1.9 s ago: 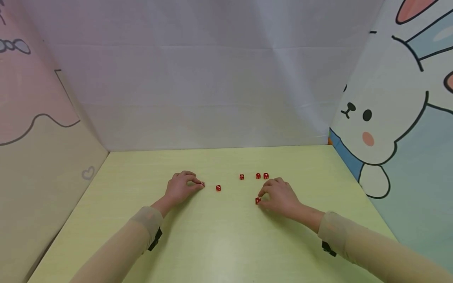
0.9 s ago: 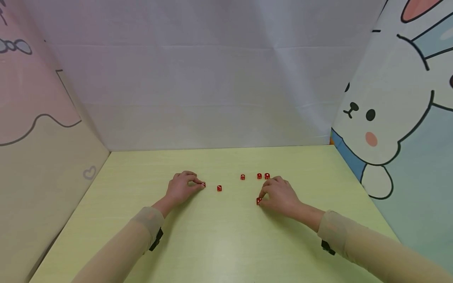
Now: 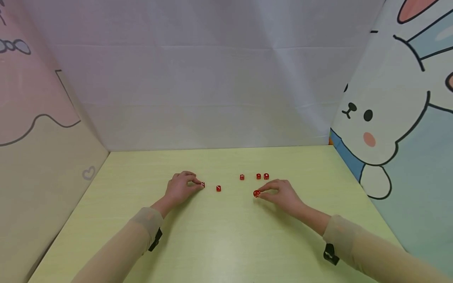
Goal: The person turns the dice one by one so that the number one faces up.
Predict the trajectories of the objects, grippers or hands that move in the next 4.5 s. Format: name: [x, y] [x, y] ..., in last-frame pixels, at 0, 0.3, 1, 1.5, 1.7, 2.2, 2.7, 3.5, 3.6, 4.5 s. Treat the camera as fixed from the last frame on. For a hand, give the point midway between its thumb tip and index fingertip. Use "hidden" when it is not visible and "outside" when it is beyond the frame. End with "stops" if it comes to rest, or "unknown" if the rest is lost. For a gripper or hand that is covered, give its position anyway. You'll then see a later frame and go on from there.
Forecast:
small red die: [256, 193] [256, 198] [256, 202] [257, 203] [259, 203] [260, 202] [260, 202] [259, 203] [259, 203] [271, 195]
right hand: [257, 194] [257, 199] [257, 203] [259, 204] [260, 204] [261, 203] [261, 203] [260, 205] [260, 205] [272, 197]

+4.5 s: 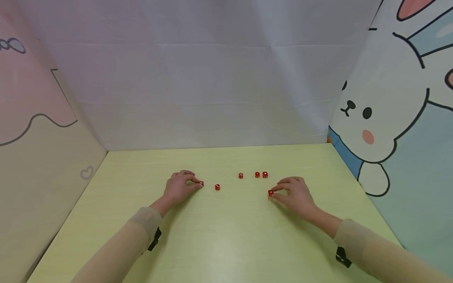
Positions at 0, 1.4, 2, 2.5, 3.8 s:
small red die: [270, 193] [277, 171] [274, 174] stops
right hand: [271, 194] [278, 172] [274, 174] stops

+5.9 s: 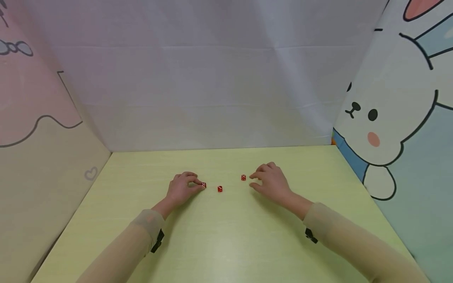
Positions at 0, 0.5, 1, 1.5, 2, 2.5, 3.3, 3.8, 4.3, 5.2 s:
small red die: [243, 178] [243, 178] [243, 178] [244, 176] [244, 175] [243, 176] [254, 174] [262, 182] [260, 198] [260, 204]
right hand: [250, 182] [246, 178] [244, 177] [243, 176] [243, 176] [244, 177] [255, 176] [263, 184] [261, 199] [261, 205]

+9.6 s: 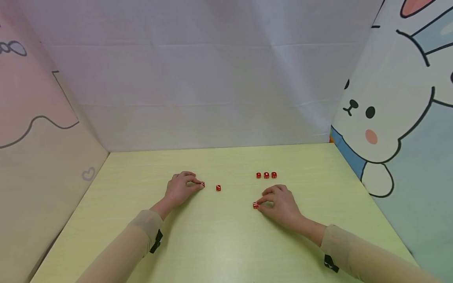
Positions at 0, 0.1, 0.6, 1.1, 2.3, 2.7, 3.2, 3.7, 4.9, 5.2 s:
small red die: [256, 205] [256, 205] [256, 205] [256, 204] [256, 206] [256, 205] [255, 198] [254, 194] [252, 203] [253, 203]
right hand: [257, 207] [258, 207] [258, 207] [259, 203] [256, 207] [256, 206] [256, 199] [254, 195] [253, 204] [253, 204]

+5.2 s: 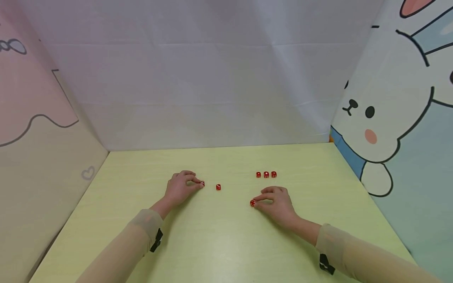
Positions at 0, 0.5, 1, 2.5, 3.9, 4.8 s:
small red die: [253, 203] [255, 203] [256, 203] [256, 203] [255, 202] [255, 190]
right hand: [253, 203] [255, 204] [256, 204] [258, 203] [256, 203] [256, 191]

